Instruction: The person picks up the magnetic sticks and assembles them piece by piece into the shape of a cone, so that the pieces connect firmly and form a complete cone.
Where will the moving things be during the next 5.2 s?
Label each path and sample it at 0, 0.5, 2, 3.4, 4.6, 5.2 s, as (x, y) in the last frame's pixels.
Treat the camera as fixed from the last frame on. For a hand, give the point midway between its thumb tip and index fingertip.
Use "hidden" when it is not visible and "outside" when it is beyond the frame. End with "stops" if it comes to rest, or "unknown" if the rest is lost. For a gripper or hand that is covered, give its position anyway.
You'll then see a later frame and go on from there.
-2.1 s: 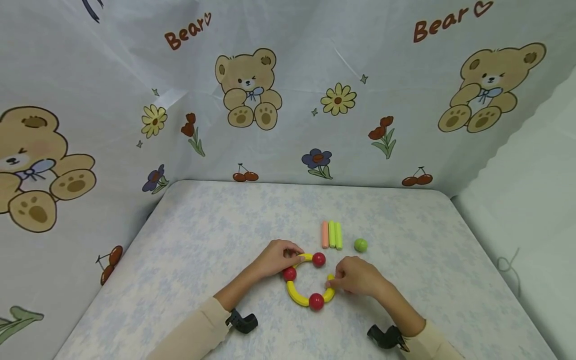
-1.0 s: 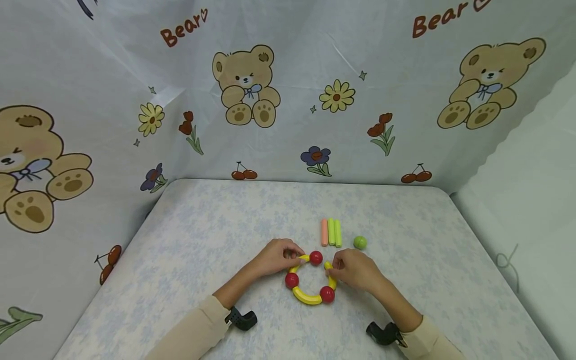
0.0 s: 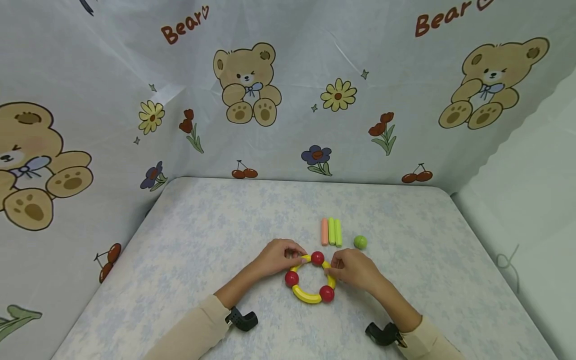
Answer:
light green magnetic stick: (338, 233) (338, 233) (340, 235) (332, 227) (322, 240) (320, 241)
right hand: (334, 275) (345, 249) (343, 229) (334, 224) (326, 238) (323, 242)

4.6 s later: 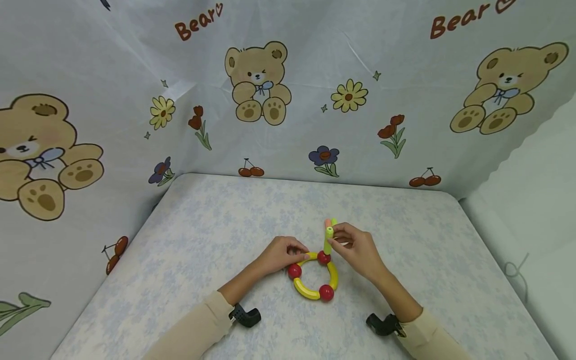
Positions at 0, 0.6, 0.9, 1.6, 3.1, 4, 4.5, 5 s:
light green magnetic stick: (328, 241) (327, 242) (327, 242) (333, 245) (337, 263) (332, 273) stops
right hand: (333, 239) (330, 244) (330, 256) (336, 262) (336, 277) (332, 286) (335, 277) (344, 237)

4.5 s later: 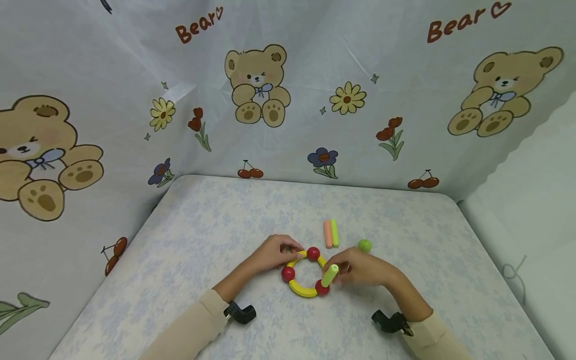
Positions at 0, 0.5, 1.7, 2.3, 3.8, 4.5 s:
light green magnetic stick: (335, 233) (335, 233) (335, 235) (337, 231) (317, 237) (318, 238)
right hand: (333, 278) (343, 238) (339, 231) (338, 226) (323, 236) (322, 242)

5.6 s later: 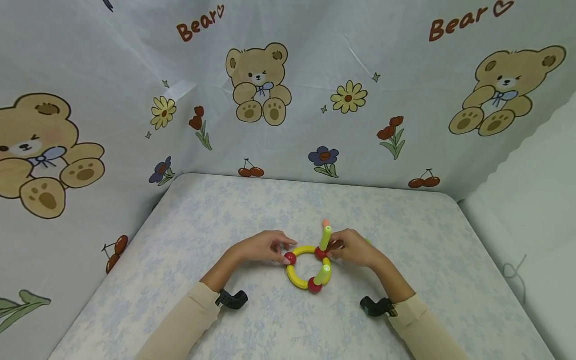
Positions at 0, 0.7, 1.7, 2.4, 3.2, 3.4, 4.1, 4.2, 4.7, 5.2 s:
light green magnetic stick: (322, 275) (302, 270) (289, 265) (287, 266) (288, 260) stops
light green magnetic stick: (325, 239) (331, 248) (328, 262) (327, 265) stops
pink magnetic stick: (326, 223) (326, 223) (326, 223) (326, 223) (327, 234) (326, 233) (325, 231) (324, 228) (321, 225) (314, 227)
right hand: (330, 254) (334, 262) (334, 272) (338, 255) (333, 238) (332, 237) (332, 234) (330, 232) (324, 228) (317, 231)

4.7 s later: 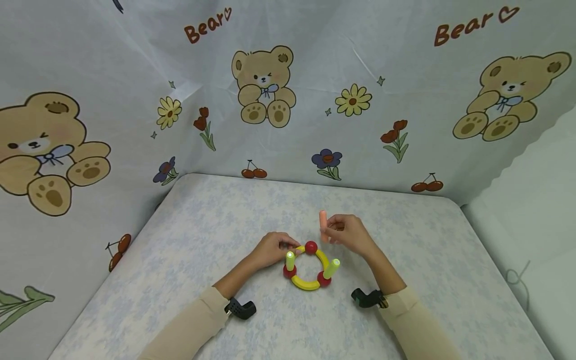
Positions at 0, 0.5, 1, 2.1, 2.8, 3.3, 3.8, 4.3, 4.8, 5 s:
pink magnetic stick: (324, 227) (317, 228) (313, 231) stops
green magnetic ball: hidden (368, 246) (368, 246) (368, 246) (368, 246) (366, 247) (364, 247) (360, 241) (354, 230) (348, 227)
right hand: (327, 230) (320, 233) (315, 236) (328, 231) (360, 232) (373, 244) (367, 249) (364, 243) (358, 232) (353, 228)

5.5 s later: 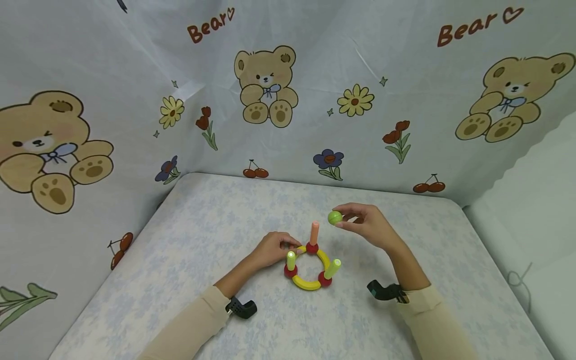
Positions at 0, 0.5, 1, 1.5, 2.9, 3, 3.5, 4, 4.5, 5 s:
pink magnetic stick: (314, 233) (314, 233) (314, 233) (315, 235) (312, 245) (312, 247) hidden hidden hidden hidden
green magnetic ball: (335, 217) (323, 216) (317, 218) (318, 218) (311, 236) stops
left hand: (305, 250) (305, 251) (305, 250) (293, 248) (304, 259) (304, 258) (304, 250) (307, 236) (312, 239) (314, 241)
right hand: (339, 219) (327, 217) (321, 220) (321, 220) (316, 239) (315, 239) (319, 237) (341, 261) (334, 267) (327, 264)

